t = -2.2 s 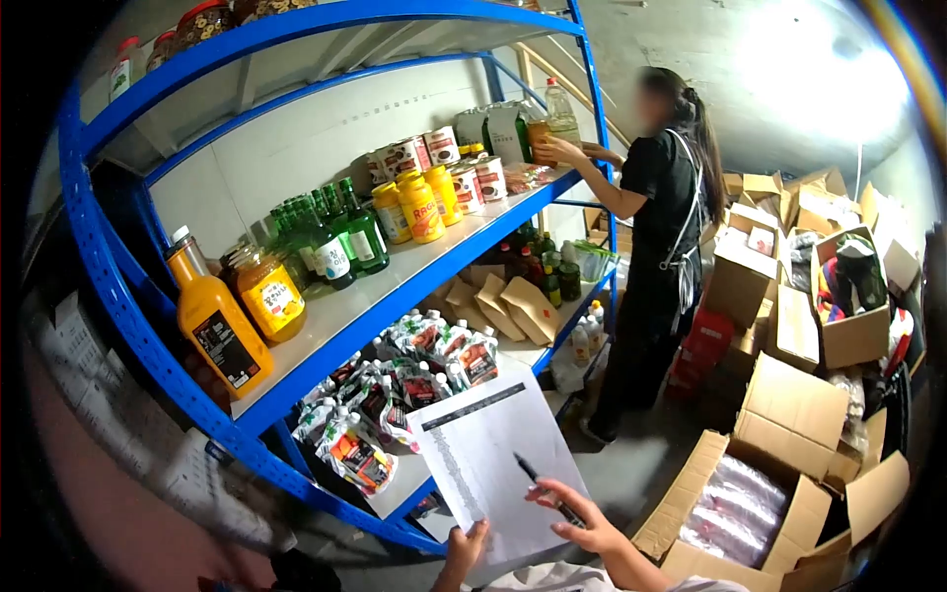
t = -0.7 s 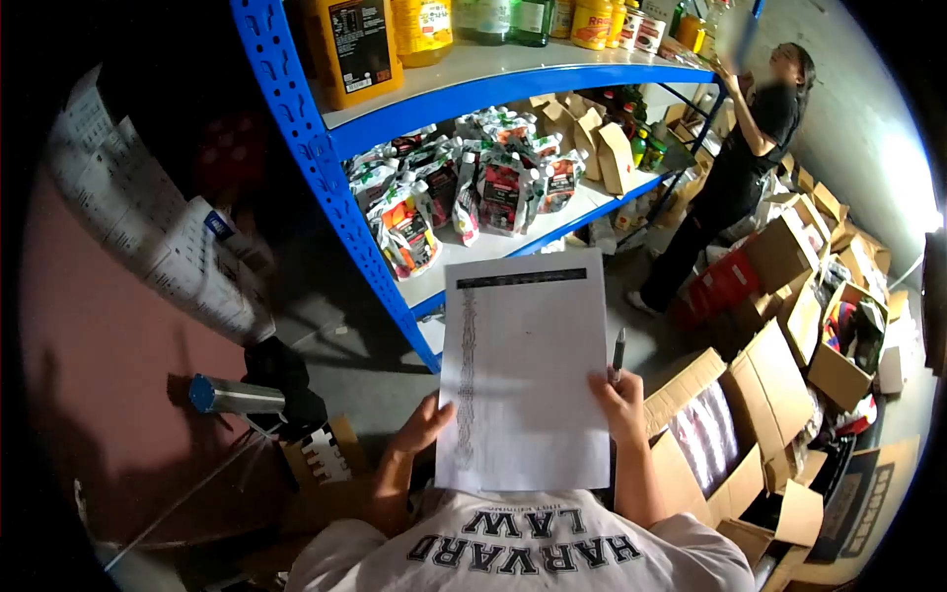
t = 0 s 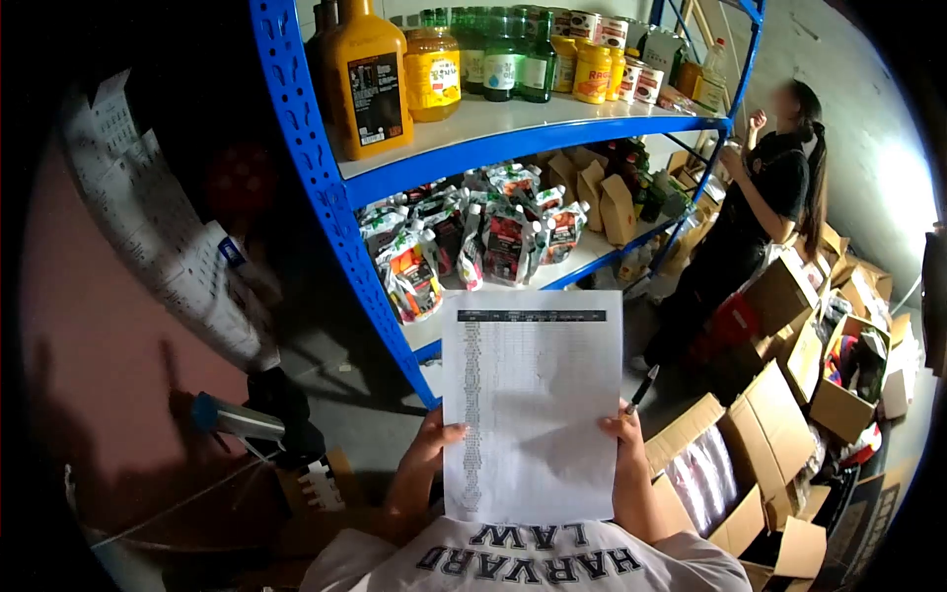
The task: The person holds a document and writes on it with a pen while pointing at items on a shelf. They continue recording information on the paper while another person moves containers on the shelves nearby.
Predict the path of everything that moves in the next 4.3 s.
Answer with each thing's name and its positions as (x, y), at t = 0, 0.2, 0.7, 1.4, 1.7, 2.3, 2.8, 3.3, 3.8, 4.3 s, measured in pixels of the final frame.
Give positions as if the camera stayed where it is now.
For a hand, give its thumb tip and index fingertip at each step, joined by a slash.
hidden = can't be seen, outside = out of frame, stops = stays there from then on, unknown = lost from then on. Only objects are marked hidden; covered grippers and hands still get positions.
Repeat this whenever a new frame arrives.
stapled white inventory sheets: (531, 403) (546, 471) (536, 428) (526, 420) (516, 401) (526, 349) (515, 350) (533, 287) (533, 139) (502, 129)
black pen: (641, 392) (654, 389) (603, 408) (604, 421) (606, 410) (647, 417) (644, 420) (657, 387) (646, 212) (562, 89)
left hand: (460, 429)/(472, 402) (442, 443)/(465, 430) (475, 422)/(479, 427) (458, 436)/(461, 437) (441, 420)/(433, 446) (461, 391)/(457, 403) (445, 395)/(446, 408) (463, 331)/(465, 355) (490, 175)/(494, 193) (484, 170)/(493, 185)
right hand: (607, 422)/(599, 408) (618, 425)/(609, 415) (586, 426)/(587, 440) (584, 432)/(590, 454) (585, 422)/(589, 444) (628, 426)/(616, 437) (633, 424)/(612, 435) (658, 406)/(652, 401) (649, 216)/(645, 211) (597, 89)/(566, 84)

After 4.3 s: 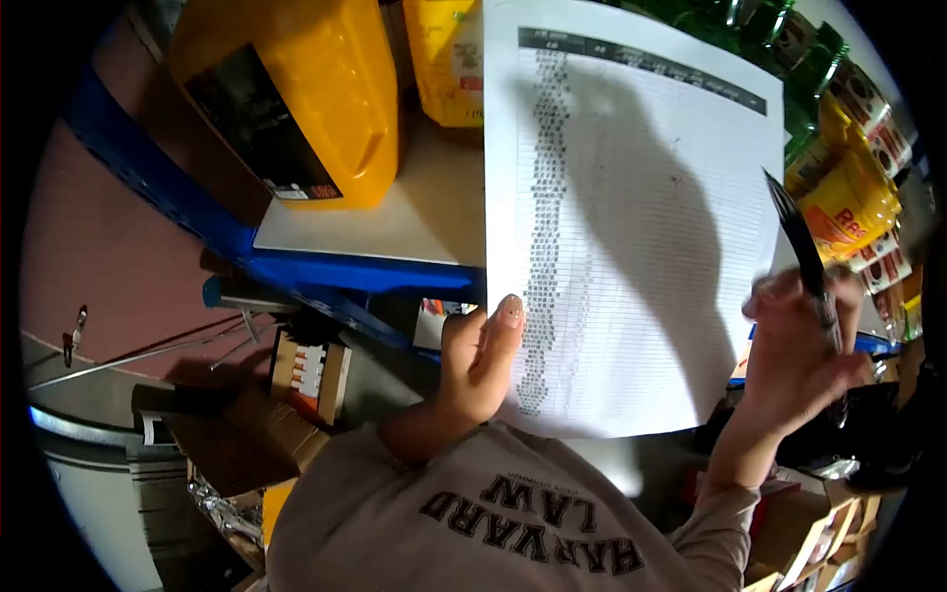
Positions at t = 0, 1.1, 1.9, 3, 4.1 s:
stapled white inventory sheets: (629, 229) (588, 222) (587, 186) (579, 208) (597, 200)
black pen: (811, 274) (708, 200) (636, 150) (640, 149) (710, 183)
left hand: (516, 310)/(520, 341) (523, 284)/(528, 278) (565, 275)/(553, 282) (545, 276)/(541, 277) (552, 266)/(546, 257)
right hand: (861, 376)/(826, 267) (649, 170)/(655, 190) (548, 172)/(600, 187) (574, 141)/(611, 189) (647, 190)/(681, 202)

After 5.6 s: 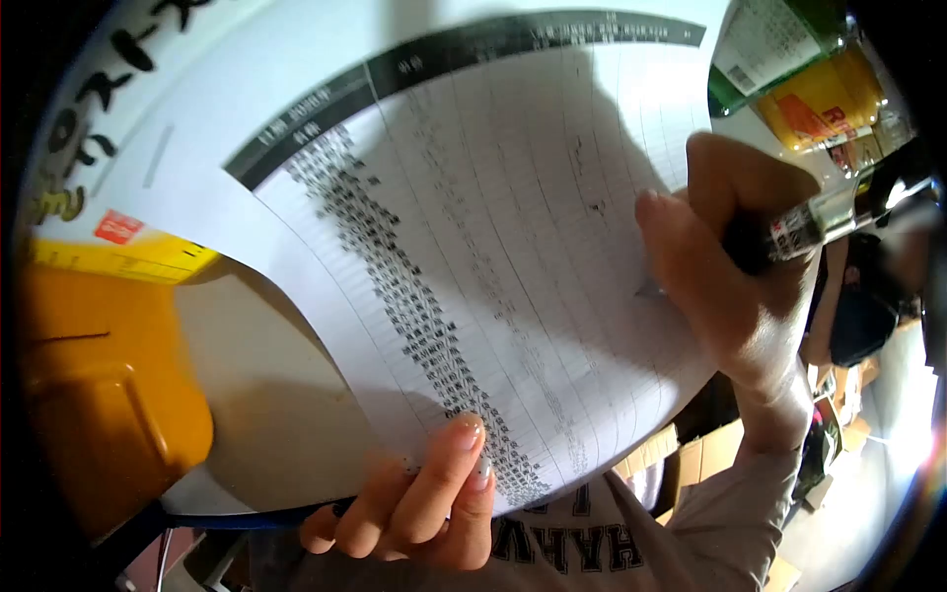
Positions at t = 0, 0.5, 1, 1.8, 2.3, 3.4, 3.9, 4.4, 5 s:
stapled white inventory sheets: (525, 266) (518, 312) (514, 256) (505, 285) (512, 248) (481, 251) (521, 224) (669, 131) (640, 154)
black pen: (792, 234) (810, 297) (785, 209) (782, 261) (758, 213) (771, 314) (733, 357) (800, 225) (758, 256)
left hand: (501, 475)/(479, 460) (496, 525)/(471, 508) (497, 463)/(481, 451) (493, 485)/(475, 473) (502, 455)/(479, 440) (451, 474)/(434, 458) (489, 482)/(457, 456) (695, 315)/(674, 291) (641, 342)/(627, 331)
right hand: (657, 216)/(732, 262) (666, 275)/(746, 324) (660, 193)/(728, 238) (650, 246)/(705, 282) (642, 197)/(703, 238) (721, 300)/(736, 275) (680, 318)/(661, 287) (761, 183)/(755, 181) (728, 241)/(709, 203)

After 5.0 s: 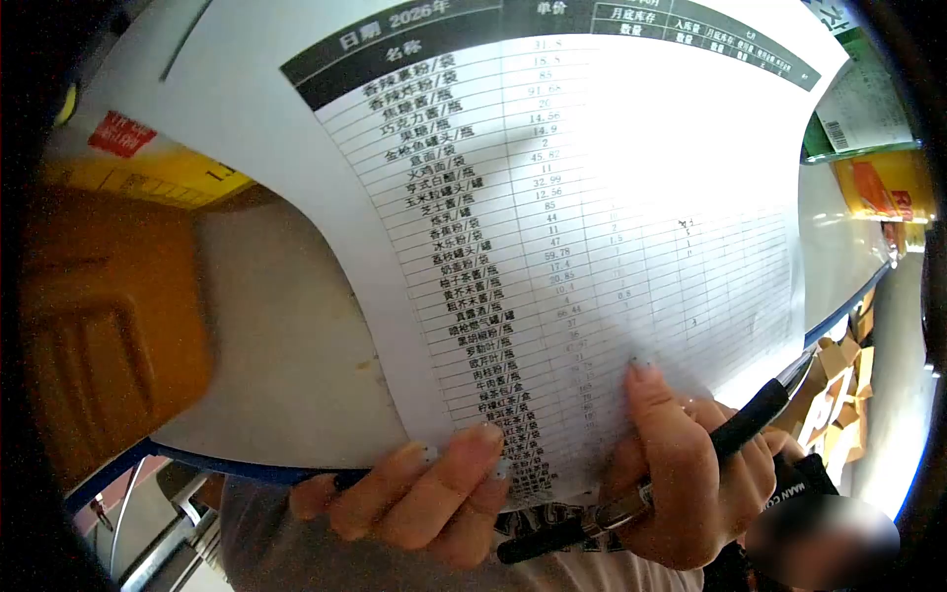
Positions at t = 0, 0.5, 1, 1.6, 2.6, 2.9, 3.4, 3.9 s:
stapled white inventory sheets: (599, 274) (593, 268) (595, 263) (591, 278) (583, 301) (587, 272) (572, 294) (570, 283)
black pen: (681, 466) (634, 487) (597, 508) (653, 496) (750, 452) (753, 428) (737, 435) (734, 436)
left hand: (512, 487)/(485, 486) (528, 484)/(480, 481) (524, 501)/(472, 471) (501, 506)/(469, 494) (463, 477)/(464, 493) (462, 510)/(463, 489) (428, 557)/(410, 543) outside/(432, 500)
right hand: (664, 423)/(657, 377) (608, 418)/(567, 390) (571, 448)/(546, 420) (638, 427)/(633, 403) (756, 394)/(776, 377) (781, 377)/(796, 365) (786, 394)/(768, 395) (780, 407)/(768, 392)

